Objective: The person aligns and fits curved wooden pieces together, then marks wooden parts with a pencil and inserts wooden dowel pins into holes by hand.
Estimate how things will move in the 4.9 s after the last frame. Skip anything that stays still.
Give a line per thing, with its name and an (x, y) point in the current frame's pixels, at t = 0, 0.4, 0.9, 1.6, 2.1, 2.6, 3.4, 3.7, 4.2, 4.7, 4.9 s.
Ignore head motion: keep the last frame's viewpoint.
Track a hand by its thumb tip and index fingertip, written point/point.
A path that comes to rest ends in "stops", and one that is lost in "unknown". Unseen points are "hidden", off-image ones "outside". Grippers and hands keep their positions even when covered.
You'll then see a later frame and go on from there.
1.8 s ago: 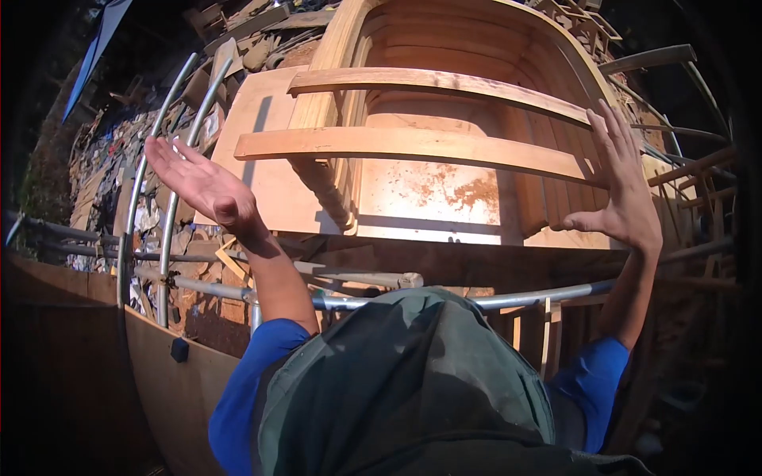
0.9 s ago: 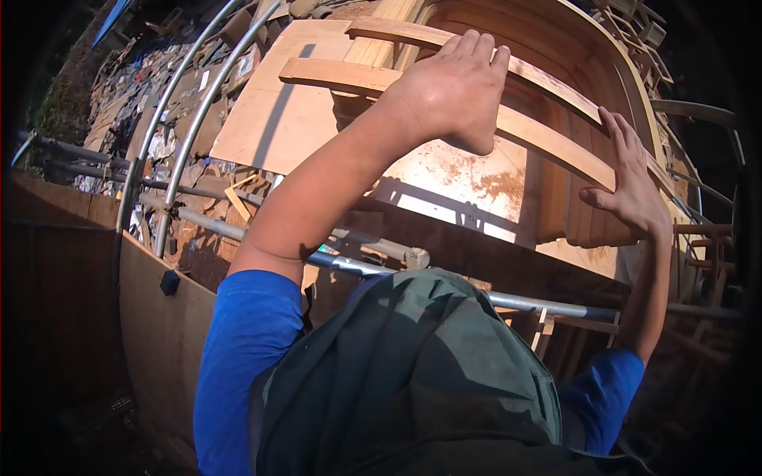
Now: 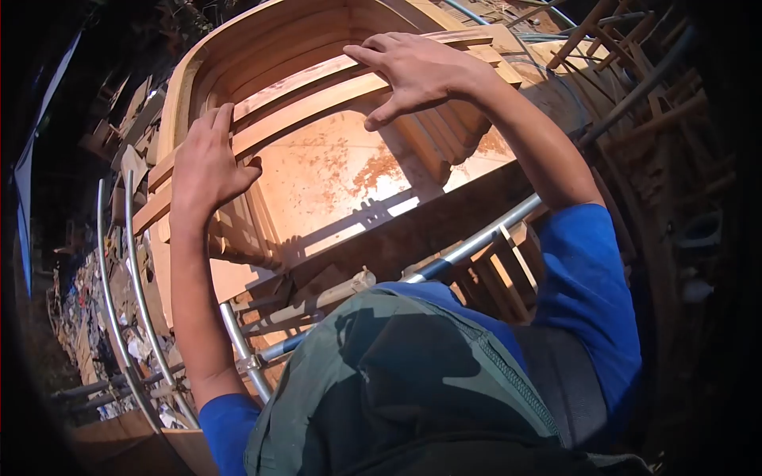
long pale wooden slat: (312, 106) (233, 134) (251, 121) (266, 120) (358, 72) (408, 150) hidden hidden hidden hidden hidden
long wooden slat with reddish streaks: (298, 82) (241, 112) (253, 101) (263, 109) (365, 61) (411, 137) hidden hidden hidden hidden hidden
left hand: (249, 158)/(226, 105) (233, 147)/(222, 129) (230, 144)/(220, 122) (347, 102)/(330, 64) (342, 94)/(334, 50) (442, 382)/(446, 357) unknown
right hand: (374, 112)/(365, 46) (386, 86)/(379, 49) (380, 84)/(380, 48) (465, 345)/(471, 341) (424, 427)/(424, 425) (500, 419)/(500, 418) (510, 450)/(508, 450) (524, 451)/(522, 450) (562, 456)/(561, 456) (592, 445)/(590, 446) (598, 432)/(594, 434)

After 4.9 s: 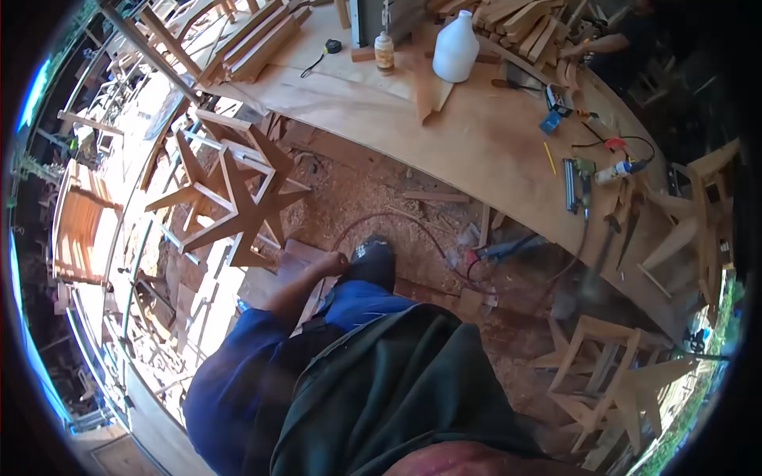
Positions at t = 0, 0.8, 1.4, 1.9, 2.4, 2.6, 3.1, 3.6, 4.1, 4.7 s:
slightly curved wooden rail with end hole: (256, 38) (256, 38) (256, 38) (264, 23) (318, 103) (346, 119) (420, 150) (424, 144) stops
left hand: (351, 269)/(345, 264) (248, 54)/(240, 48) (261, 41)/(248, 36) (258, 37)/(246, 37) (300, 114)/(293, 106) (326, 125)/(324, 112) (399, 152)/(401, 140) (401, 160)/(400, 144) (409, 155)/(407, 140) (411, 154)/(408, 140)
right hand: (459, 335)/(460, 339) (464, 205)/(461, 207) (475, 196)/(478, 202) (477, 222)/(470, 218) (493, 237)/(489, 237) (514, 230)/(510, 238) (546, 201)/(561, 204) (539, 198)/(552, 196) (537, 200)/(547, 197) (536, 199)/(544, 198)

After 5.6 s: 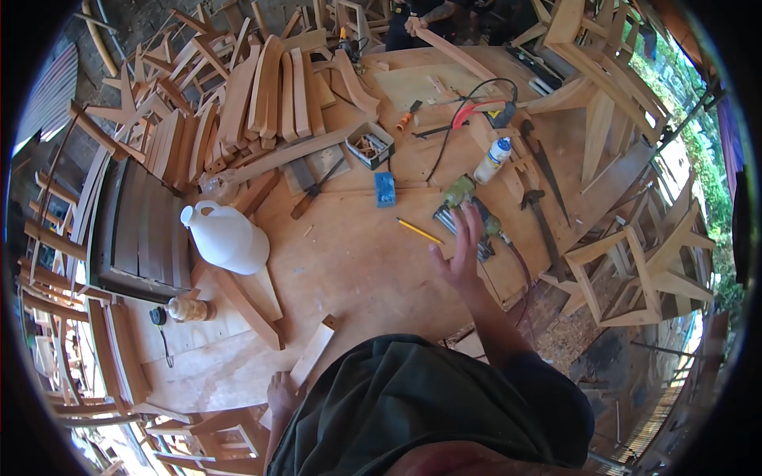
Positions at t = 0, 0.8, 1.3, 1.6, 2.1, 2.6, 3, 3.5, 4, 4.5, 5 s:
curved wooden chair leg: (355, 87) (355, 87) (355, 87) (355, 87) (355, 87) (355, 87) (349, 87) (343, 101) (350, 181) (342, 92) (355, 99)
left hand: (304, 383)/(288, 374) (303, 382)/(287, 374) (303, 380)/(286, 372) (303, 381)/(287, 374) (302, 382)/(289, 372) (301, 381)/(287, 369) (301, 381)/(288, 371) (304, 381)/(286, 368) (326, 344)/(299, 320) (330, 342)/(309, 322) (327, 345)/(310, 323)
right hand: (432, 246)/(454, 213) (433, 133)/(472, 76) (435, 182)/(459, 140) (423, 174)/(437, 139) (381, 123)/(393, 102) (368, 108)/(378, 104) (361, 107)/(370, 93) (367, 117)/(370, 95) (423, 238)/(434, 197) (361, 109)/(373, 93) (382, 119)/(392, 102)

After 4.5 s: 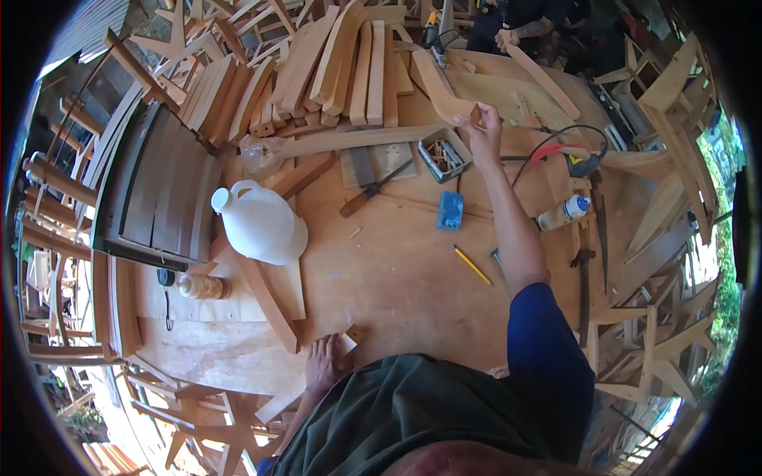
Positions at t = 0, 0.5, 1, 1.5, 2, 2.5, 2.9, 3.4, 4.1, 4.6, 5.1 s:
curved wooden chair leg: (438, 93) (445, 101) (449, 112) stops
curved wooden chair leg with drilled end: (376, 74) (376, 74) (376, 74) (376, 74) (376, 74) (376, 74) (416, 95) (449, 108) (340, 270) (313, 329) (328, 333)
left hand: (352, 359)/(335, 335) (348, 360)/(336, 335) (348, 357)/(335, 332) (347, 355)/(335, 333) (348, 355)/(335, 335) (348, 359)/(332, 332) (348, 359)/(328, 334) (349, 337)/(318, 304) (342, 296)/(319, 260) (327, 353)/(319, 333) (348, 354)/(326, 314)
right hand: (455, 119)/(472, 105) (467, 133)/(482, 116) (445, 245)/(439, 246) (430, 269)/(432, 252) (425, 269)/(427, 254) (421, 263)/(425, 246) (409, 137)/(431, 131) (407, 171)/(409, 174) (435, 200)/(443, 165) (438, 154)/(432, 151) (453, 214)/(450, 200)

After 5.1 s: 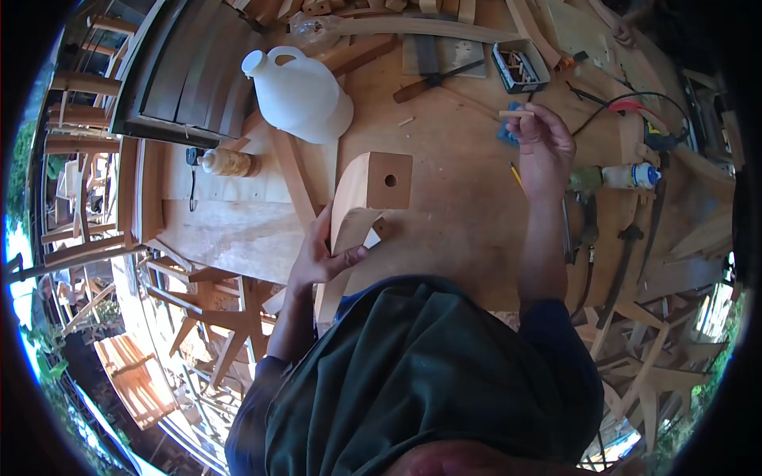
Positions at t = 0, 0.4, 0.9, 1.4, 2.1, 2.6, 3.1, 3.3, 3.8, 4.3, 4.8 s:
curved wooden chair leg with drilled end: (349, 220) (370, 216) (381, 213) (380, 194) (350, 134) (310, 90) (340, 122) (375, 173) (396, 185) (401, 184) (410, 181)
small wooden dowel pin: (514, 114) (468, 193) (471, 184) hidden hidden hidden hidden hidden hidden hidden hidden
left hand: (369, 253)/(355, 201) (387, 250)/(363, 205) (393, 247)/(362, 206) (392, 234)/(360, 197) (366, 176)/(369, 145) (282, 55)/(306, 47) (348, 106)/(359, 102) (394, 170)/(405, 161) (406, 194)/(417, 187) (410, 201)/(415, 191) (422, 202)/(418, 170)
right hand: (528, 118)/(527, 101) (479, 206)/(486, 179) (469, 206)/(480, 173) (419, 205)/(461, 144) (432, 218)/(446, 191) (432, 220)/(443, 196) (431, 221)/(441, 200) (431, 220)/(441, 200) (429, 223)/(437, 201) stops

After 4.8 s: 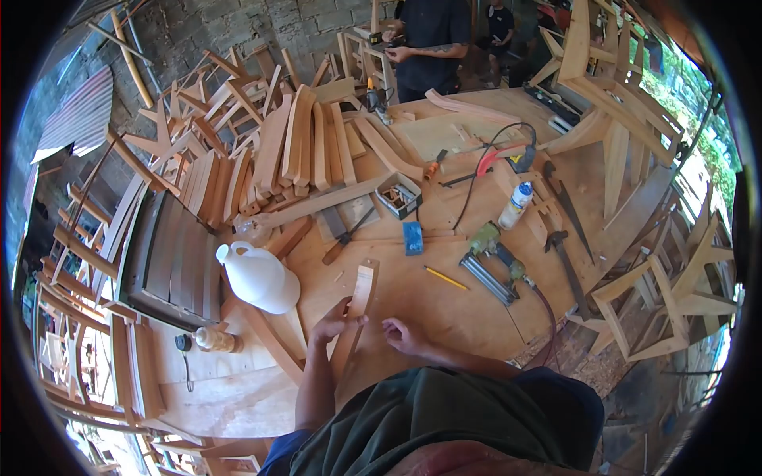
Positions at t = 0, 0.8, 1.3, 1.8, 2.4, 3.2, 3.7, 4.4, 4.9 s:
right hand: (385, 338)/(384, 324) (385, 339)/(384, 325) (385, 340)/(383, 327) (385, 338)/(383, 324) (385, 339)/(383, 324) (440, 199)/(450, 173) (425, 234)/(425, 216) (414, 299)/(415, 281) (412, 296)/(412, 280)

